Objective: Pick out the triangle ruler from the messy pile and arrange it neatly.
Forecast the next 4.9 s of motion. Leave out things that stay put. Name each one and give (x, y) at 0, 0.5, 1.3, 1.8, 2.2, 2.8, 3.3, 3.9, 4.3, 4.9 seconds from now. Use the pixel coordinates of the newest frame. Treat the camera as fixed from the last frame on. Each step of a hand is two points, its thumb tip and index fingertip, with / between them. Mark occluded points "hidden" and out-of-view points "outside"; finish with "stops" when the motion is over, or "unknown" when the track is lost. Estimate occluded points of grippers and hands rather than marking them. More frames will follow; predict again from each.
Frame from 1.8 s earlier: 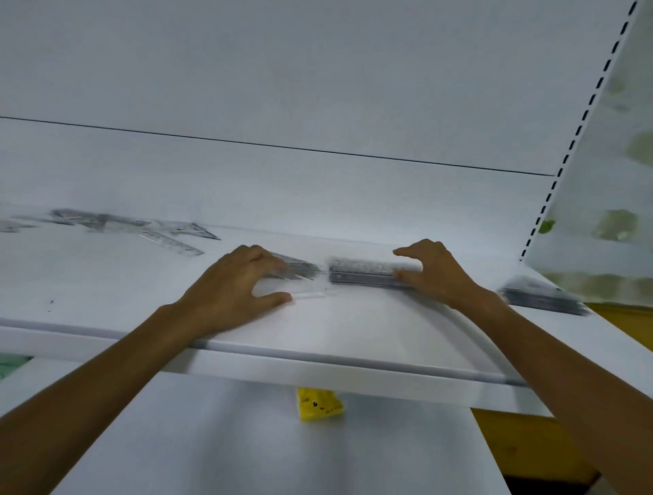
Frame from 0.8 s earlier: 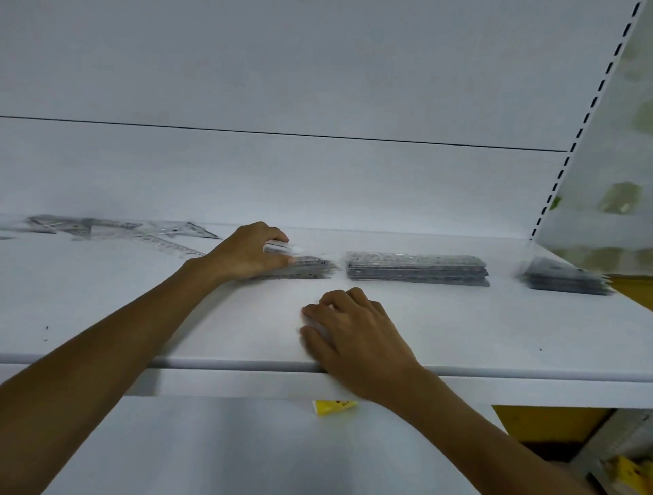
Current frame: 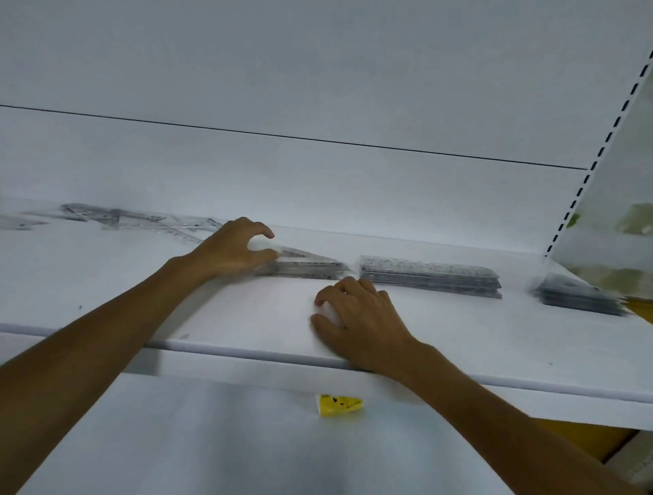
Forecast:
clear isosceles triangle ruler: hidden outside outside (1, 218) (9, 201) (235, 220) (381, 278) (359, 279) (358, 283) (398, 259)
clear straight stencil ruler: hidden hidden (130, 227) (133, 216) (136, 201) (331, 199) (471, 257) (419, 256) (409, 260) (443, 267)
left hand: (277, 252)/(275, 235) (106, 250)/(108, 237) (23, 228)/(29, 220) (23, 227)/(29, 203) (41, 218)/(35, 190) (259, 246)/(268, 201) (384, 295)/(372, 252) (357, 297)/(347, 254) (355, 299)/(348, 256) (404, 279)/(385, 236)
right hand: (312, 310)/(314, 295) (210, 234)/(212, 221) (156, 222)/(159, 216) (149, 223)/(156, 211) (147, 215)/(158, 196) (342, 221)/(354, 197) (483, 273)/(485, 248) (433, 267)/(428, 247) (422, 266)/(420, 254) (482, 254)/(475, 261)

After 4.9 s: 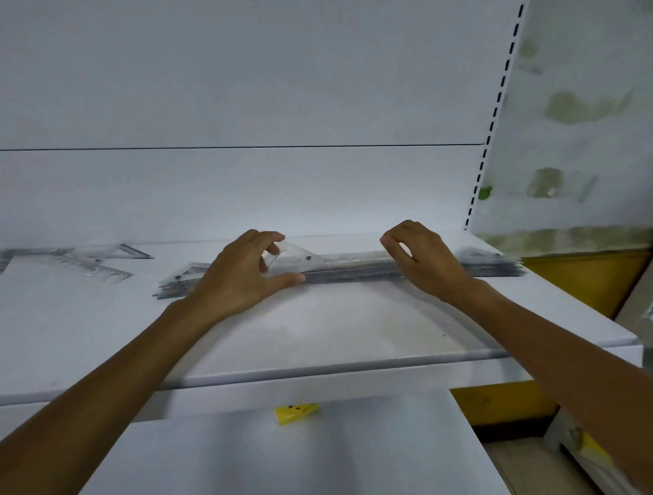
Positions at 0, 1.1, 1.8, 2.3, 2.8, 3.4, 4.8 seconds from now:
clear isosceles triangle ruler: (293, 259) (489, 253) (480, 257) stops
clear isosceles triangle ruler: hidden hidden hidden hidden hidden (64, 254) outside
clear straight stencil ruler: (97, 268) (97, 268) (97, 268) (97, 268) (97, 268) (97, 268) outside
left hand: (306, 278)/(289, 237) (498, 260)/(469, 234) (495, 223)/(490, 217) (191, 301)/(195, 285) outside outside outside
right hand: (386, 240)/(384, 248) (529, 286)/(517, 283) (534, 267)/(517, 258) (250, 242)/(230, 212) (47, 300)/(52, 275) (70, 255)/(87, 237) outside

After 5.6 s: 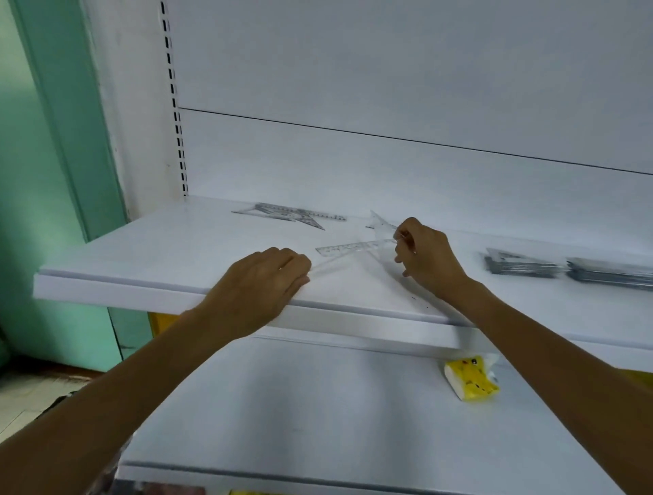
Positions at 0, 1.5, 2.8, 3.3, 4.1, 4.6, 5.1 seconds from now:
clear narrow triangle ruler: (321, 263) outside outside (610, 275) (519, 250) (516, 257) (515, 256)
clear isosceles triangle ruler: (386, 235) outside outside outside stops
left hand: (302, 273)/(295, 277) outside outside (630, 285)/(620, 253) (525, 258)/(519, 219) (520, 261)/(514, 229) (515, 245)/(501, 215)
right hand: (403, 238)/(399, 239) outside outside (649, 256)/(633, 235) (577, 298)/(558, 291) stops

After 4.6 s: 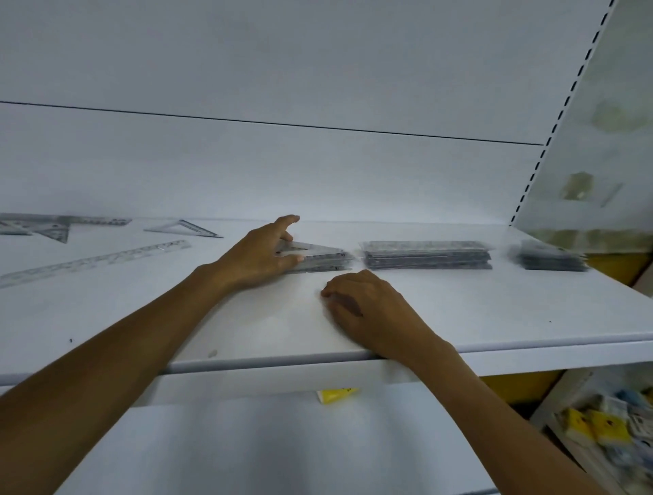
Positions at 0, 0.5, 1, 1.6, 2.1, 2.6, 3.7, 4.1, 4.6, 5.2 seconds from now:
clear straight stencil ruler: (92, 262) (92, 262) (112, 261) (20, 342) (1, 348) (48, 267) (210, 280) (207, 282) (274, 239) (416, 210)
clear dark-edged triangle ruler: (184, 229) (184, 229) (184, 229) (162, 238) (99, 304) (97, 343) (306, 236) (289, 249) (307, 248) (307, 248)
left hand: (302, 255)/(300, 216) (288, 237)/(278, 201) (95, 286)/(96, 268) outside outside outside (173, 313)/(177, 284) (173, 317)/(178, 287) (255, 272)/(254, 240) (415, 224)/(413, 212)
right hand: (331, 297)/(321, 289) (332, 299)/(320, 291) (213, 280)/(205, 267) (158, 243)/(168, 241) (43, 325)/(110, 313) (120, 364)/(121, 346) (317, 241)/(310, 225) (304, 251)/(300, 253) (366, 252)/(358, 224) (484, 278)/(475, 250)

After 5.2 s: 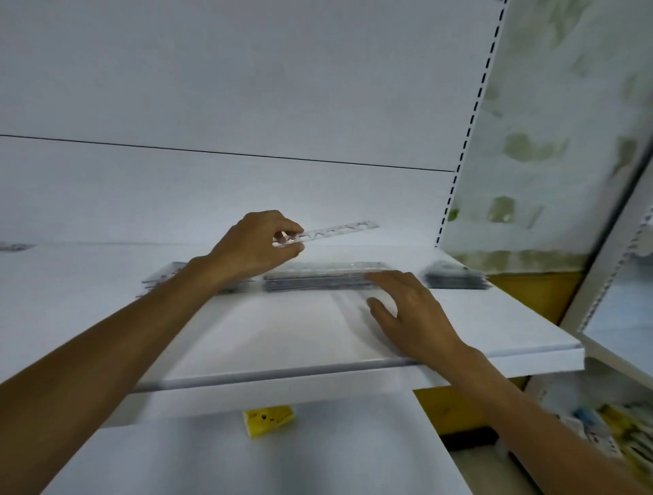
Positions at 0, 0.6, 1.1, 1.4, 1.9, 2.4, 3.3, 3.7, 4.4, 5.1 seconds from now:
clear straight stencil ruler: (325, 233) (340, 250) (341, 264) (326, 266) stops
left hand: (301, 245)/(304, 234) (320, 262)/(324, 247) (319, 273)/(324, 262) (321, 273)/(324, 256) (250, 261)/(253, 250) outside outside outside outside outside
right hand: (366, 298)/(363, 270) (358, 316)/(349, 310) (361, 314)/(351, 309) (363, 313)/(354, 309) (335, 289)/(326, 282) (40, 252)/(30, 247) outside outside outside outside

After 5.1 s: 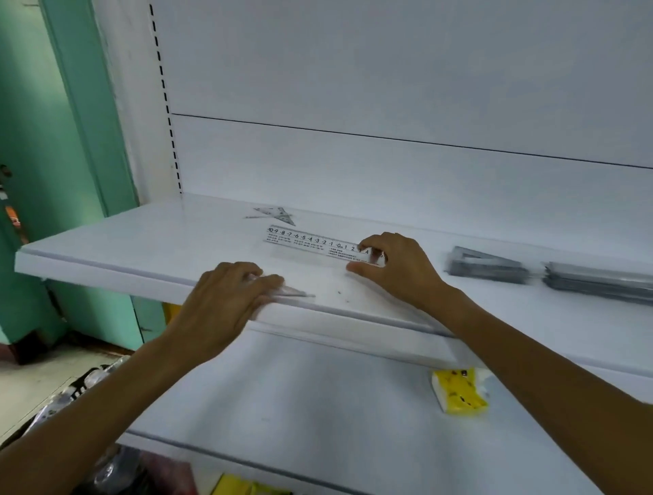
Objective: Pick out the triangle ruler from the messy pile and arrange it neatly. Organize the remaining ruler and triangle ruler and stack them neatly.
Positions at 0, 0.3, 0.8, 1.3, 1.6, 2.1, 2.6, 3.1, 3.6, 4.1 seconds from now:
clear narrow triangle ruler: (281, 292) (381, 278) (536, 281) (573, 282) (590, 297) (550, 283) (468, 244) (485, 249) (495, 258) (489, 257)
clear straight ruler with black numbers: (322, 245) (416, 267) (610, 285) outside (649, 271) (641, 275) stops
left hand: (276, 287)/(277, 288) (369, 282)/(370, 254) (519, 288)/(518, 271) (585, 292)/(553, 273) (582, 312)/(567, 276) (552, 299)/(521, 268) (471, 254)/(451, 234) (490, 258)/(475, 242) (504, 265)/(485, 248) (484, 247)/(465, 238)
right hand: (347, 262)/(356, 247) (444, 298)/(443, 268) (617, 307)/(618, 288) outside (648, 281)/(641, 264) (642, 281)/(629, 261) (536, 298)/(525, 287) (522, 305)/(511, 290) (525, 304)/(512, 292) (528, 303)/(515, 290)

